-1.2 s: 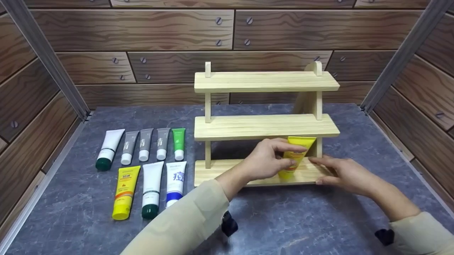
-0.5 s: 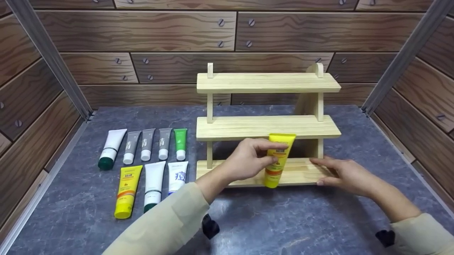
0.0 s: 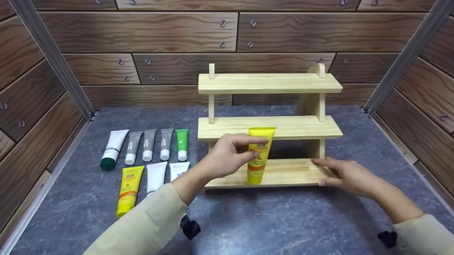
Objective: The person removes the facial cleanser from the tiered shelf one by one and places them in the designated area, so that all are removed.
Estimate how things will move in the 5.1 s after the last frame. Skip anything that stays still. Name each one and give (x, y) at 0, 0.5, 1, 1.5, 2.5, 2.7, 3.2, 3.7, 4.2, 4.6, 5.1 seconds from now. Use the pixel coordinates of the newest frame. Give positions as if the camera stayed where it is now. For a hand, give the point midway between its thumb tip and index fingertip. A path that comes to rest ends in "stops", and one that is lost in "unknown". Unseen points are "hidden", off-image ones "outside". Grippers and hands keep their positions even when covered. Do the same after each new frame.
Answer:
yellow facial cleanser tube: (259, 155) (237, 148) (204, 143) (166, 139) (127, 144) (121, 151) (109, 163) (102, 174) (98, 185) (96, 191) (97, 194)
left hand: (269, 151) (247, 144) (214, 138) (178, 133) (139, 138) (132, 140) (121, 149) (118, 160) (115, 170) (113, 176) (115, 180)

